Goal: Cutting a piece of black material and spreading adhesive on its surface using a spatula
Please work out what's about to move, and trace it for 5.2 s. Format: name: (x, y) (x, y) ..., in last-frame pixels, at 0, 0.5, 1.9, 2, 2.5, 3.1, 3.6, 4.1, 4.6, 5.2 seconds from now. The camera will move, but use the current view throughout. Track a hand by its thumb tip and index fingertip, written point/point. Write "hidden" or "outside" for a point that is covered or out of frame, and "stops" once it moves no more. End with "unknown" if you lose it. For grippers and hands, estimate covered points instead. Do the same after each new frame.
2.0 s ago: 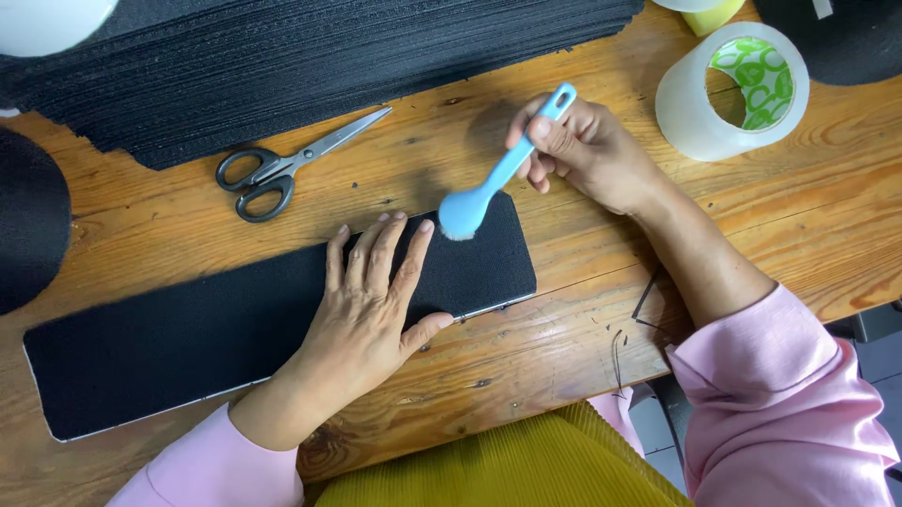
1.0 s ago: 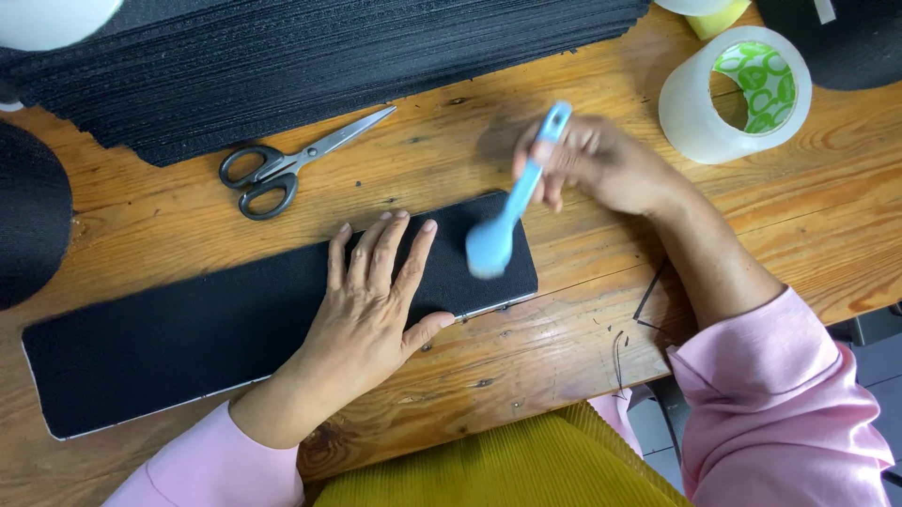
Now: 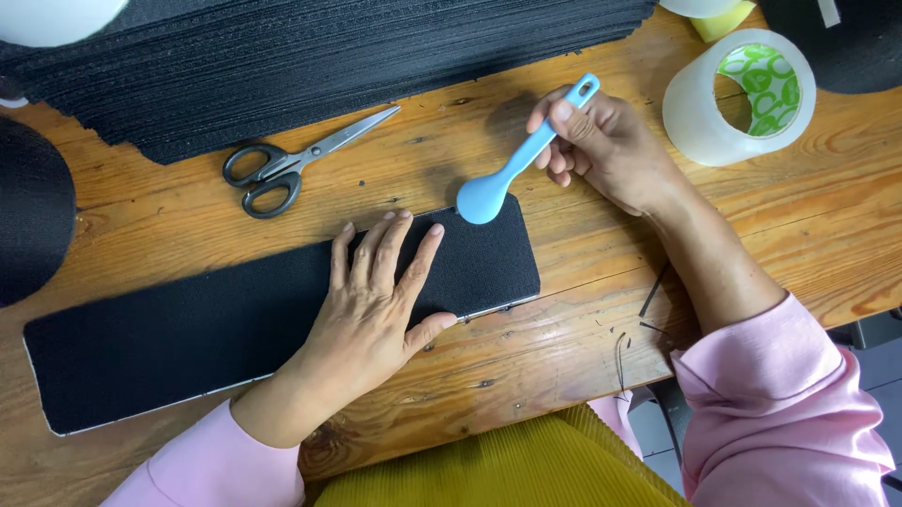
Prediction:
light blue brush: (519, 161) (521, 182) (525, 143) (525, 149) (505, 195) (510, 188) (543, 181) (511, 179) (514, 192) (554, 126)
right hand: (556, 110)/(531, 132) (542, 125)/(525, 157) (564, 88)/(538, 111) (564, 93)/(540, 115) (525, 145)/(509, 170) (528, 141)/(512, 161) (550, 119)/(544, 156) (536, 131)/(516, 155) (525, 141)/(515, 170) (598, 68)/(572, 96)

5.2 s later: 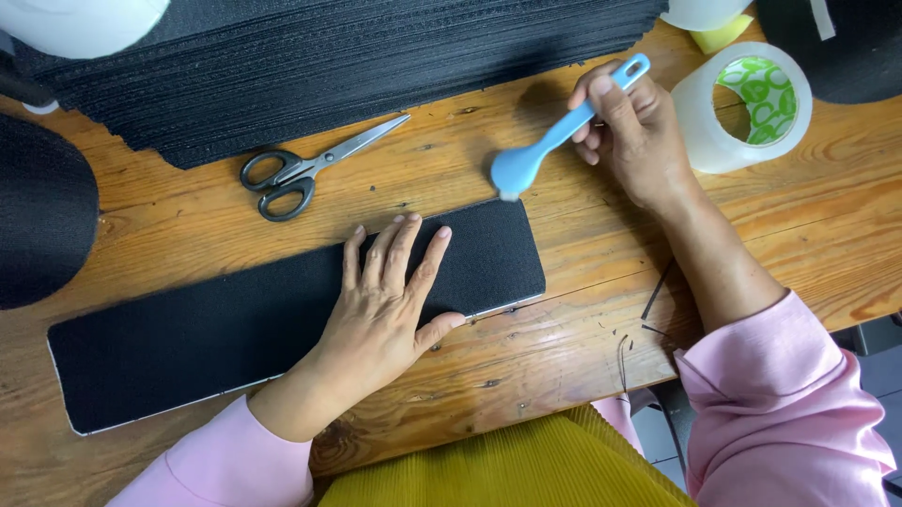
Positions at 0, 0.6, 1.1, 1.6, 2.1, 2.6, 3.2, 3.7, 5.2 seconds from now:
light blue brush: (558, 134) (536, 137) (536, 229) (562, 243) (547, 161) (522, 158) (529, 166) (533, 147) (547, 133)
right hand: (600, 79)/(575, 105) (578, 93)/(552, 112) (538, 182)/(529, 209) (553, 191)/(551, 225) (574, 105)/(553, 134) (560, 120)/(536, 135) (561, 121)/(536, 144) (574, 101)/(545, 121) (593, 94)/(566, 108)

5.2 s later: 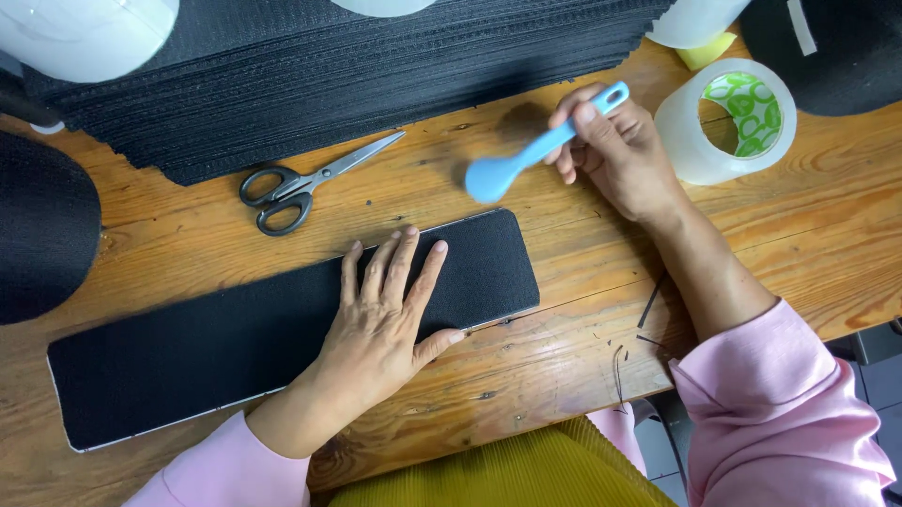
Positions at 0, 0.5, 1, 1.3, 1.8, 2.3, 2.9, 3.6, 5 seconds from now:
light blue brush: (537, 148) (520, 159) (517, 250) (517, 203) (511, 222) (514, 204) (513, 218) (519, 269) (516, 201)
left hand: (463, 333)/(442, 246) (449, 332)/(437, 245) (454, 336)/(425, 238) stops
right hand: (580, 110)/(555, 123) (557, 129)/(535, 137) (531, 212)/(516, 229) (538, 161)/(523, 176) (530, 179)/(518, 198) (537, 164)/(520, 177) (529, 177)/(516, 196) (520, 229)/(514, 253) (537, 154)/(516, 179)

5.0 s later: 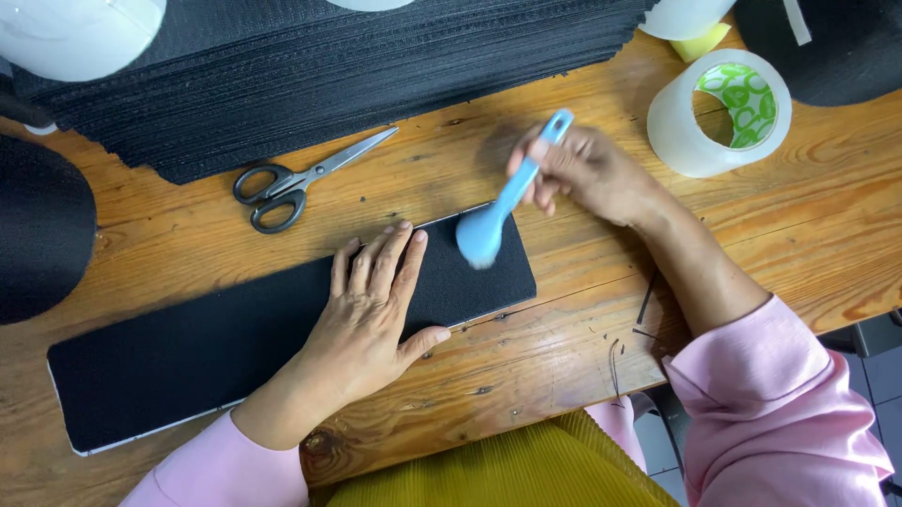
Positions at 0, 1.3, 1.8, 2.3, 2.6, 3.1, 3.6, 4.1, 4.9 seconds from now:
light blue brush: (510, 196) (498, 180) (500, 176) (494, 213) (499, 170) (499, 170) (493, 247) (490, 266) (503, 163)
left hand: (450, 330)/(420, 235) (450, 329)/(421, 235) (451, 330)/(421, 235) (451, 330)/(420, 235) (450, 329)/(420, 234) (426, 335)/(404, 229) (424, 331)/(405, 227) (438, 324)/(407, 222) (436, 324)/(406, 222)
right hand: (530, 148)/(511, 174) (529, 141)/(503, 159) (531, 141)/(506, 158) (514, 175)/(496, 195) (533, 130)/(507, 147) (530, 134)/(506, 152) (502, 212)/(492, 230) (494, 223)/(489, 247) (543, 125)/(518, 139)

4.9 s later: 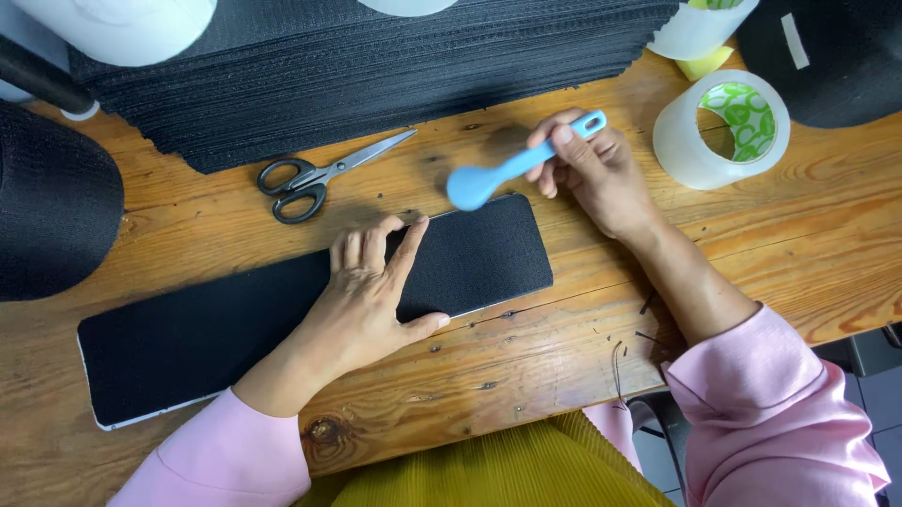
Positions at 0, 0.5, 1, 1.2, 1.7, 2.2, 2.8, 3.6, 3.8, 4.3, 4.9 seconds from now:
light blue brush: (517, 166) (540, 124) (479, 184) (511, 165) (514, 180) (522, 190) (546, 188) (566, 144) (568, 185) (563, 205) (558, 155)
right hand: (558, 131)/(533, 144) (586, 132)/(560, 128) (504, 216)/(478, 203) (550, 163)/(522, 159) (548, 141)/(522, 163) (550, 137)/(526, 166) (566, 133)/(548, 163) (605, 86)/(575, 118) (580, 118)/(564, 159) (562, 147)/(556, 178) (594, 98)/(567, 130)

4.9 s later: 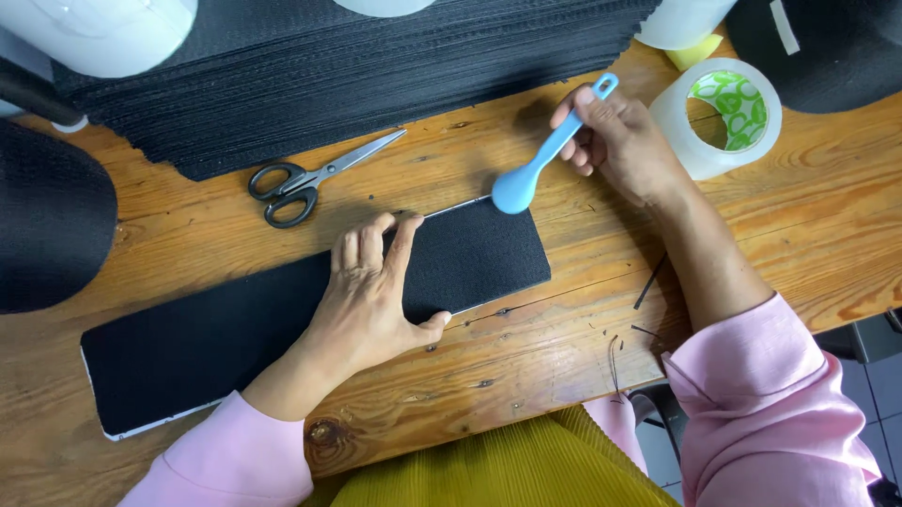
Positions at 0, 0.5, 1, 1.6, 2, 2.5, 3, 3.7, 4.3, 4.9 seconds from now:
light blue brush: (548, 151) (546, 139) (557, 148) (531, 203) (524, 198) (515, 205) (532, 186) (542, 149) (522, 183) (501, 246)
right hand: (582, 93)/(557, 125) (583, 85)/(557, 115) (598, 85)/(570, 117) (540, 152)/(529, 183) (539, 151)/(523, 180) (529, 160)/(514, 187) (552, 129)/(530, 162) (577, 94)/(550, 125) (544, 130)/(525, 162) (506, 199)/(499, 228)

